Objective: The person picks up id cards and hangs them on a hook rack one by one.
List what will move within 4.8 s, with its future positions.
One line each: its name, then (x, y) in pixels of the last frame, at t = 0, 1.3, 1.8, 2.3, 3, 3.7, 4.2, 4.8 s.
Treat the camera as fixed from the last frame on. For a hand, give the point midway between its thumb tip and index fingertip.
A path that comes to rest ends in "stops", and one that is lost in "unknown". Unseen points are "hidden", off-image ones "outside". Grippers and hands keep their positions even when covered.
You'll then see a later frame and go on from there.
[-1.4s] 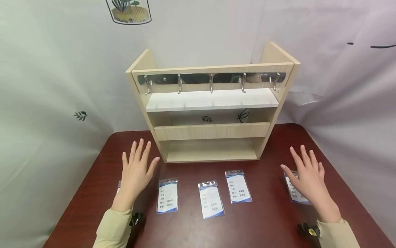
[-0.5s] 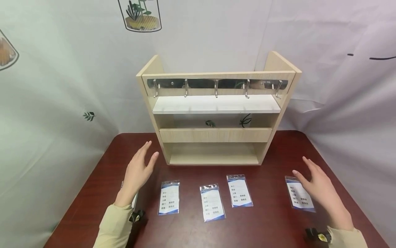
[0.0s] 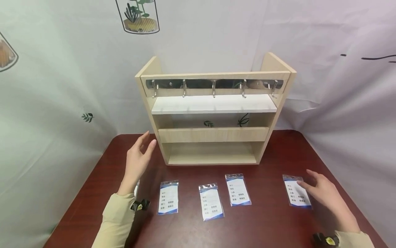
white and blue ID card in clear sleeve: (297, 192) (297, 192) hidden hidden (290, 191) (288, 189) (285, 180) (287, 158)
left hand: (147, 137) (155, 125) stops
right hand: (304, 178) (303, 189) unknown

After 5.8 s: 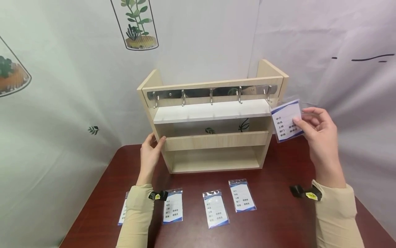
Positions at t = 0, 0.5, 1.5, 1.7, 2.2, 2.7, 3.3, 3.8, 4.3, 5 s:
white and blue ID card in clear sleeve: (288, 120) (278, 119) (276, 121) (275, 121) (272, 121) (267, 120) (268, 118) stops
right hand: (298, 115) (288, 113) (285, 113) (284, 114) (281, 115) (277, 117) (276, 122) (276, 132) (270, 144) (257, 164)

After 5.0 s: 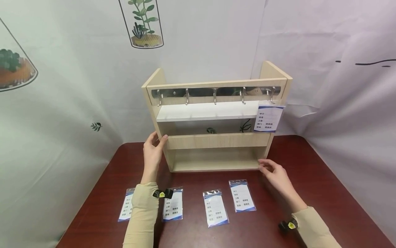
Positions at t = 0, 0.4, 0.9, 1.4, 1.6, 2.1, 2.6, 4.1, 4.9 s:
white and blue ID card in clear sleeve: (242, 196) (242, 196) (242, 196) (242, 196) (242, 198) (242, 199) (241, 199) (238, 175) (241, 152)
right hand: (258, 164) (250, 177) (249, 184) (246, 188) (245, 190) (246, 192) (245, 190) (243, 166) (252, 143)

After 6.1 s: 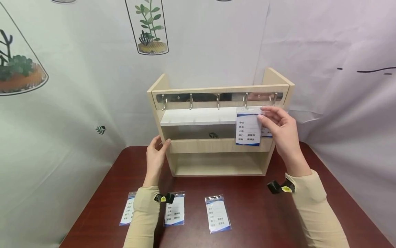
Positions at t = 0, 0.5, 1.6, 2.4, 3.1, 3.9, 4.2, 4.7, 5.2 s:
right hand: (259, 113) (257, 111) (256, 108) (256, 107) (256, 106) (256, 106) (257, 107) (255, 104) (255, 104)

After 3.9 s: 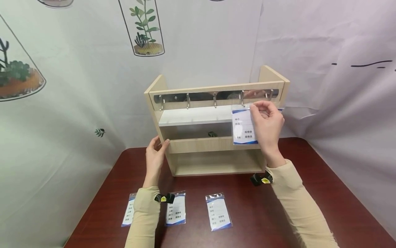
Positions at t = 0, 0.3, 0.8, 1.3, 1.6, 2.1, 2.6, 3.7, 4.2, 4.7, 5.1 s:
right hand: (252, 104) (253, 104) (251, 102) (251, 102) (251, 104) (253, 105) (257, 112) (240, 155) (230, 173) (226, 183) (224, 186)

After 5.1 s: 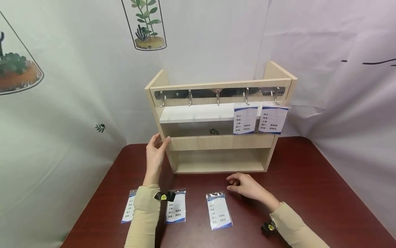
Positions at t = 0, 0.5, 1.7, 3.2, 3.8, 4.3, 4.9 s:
white and blue ID card in clear sleeve: (219, 211) (219, 211) (219, 211) (219, 213) (218, 210) (216, 203) (214, 185)
right hand: (226, 186) (224, 192) (222, 198) (224, 202) (223, 198) (220, 190) (219, 172)

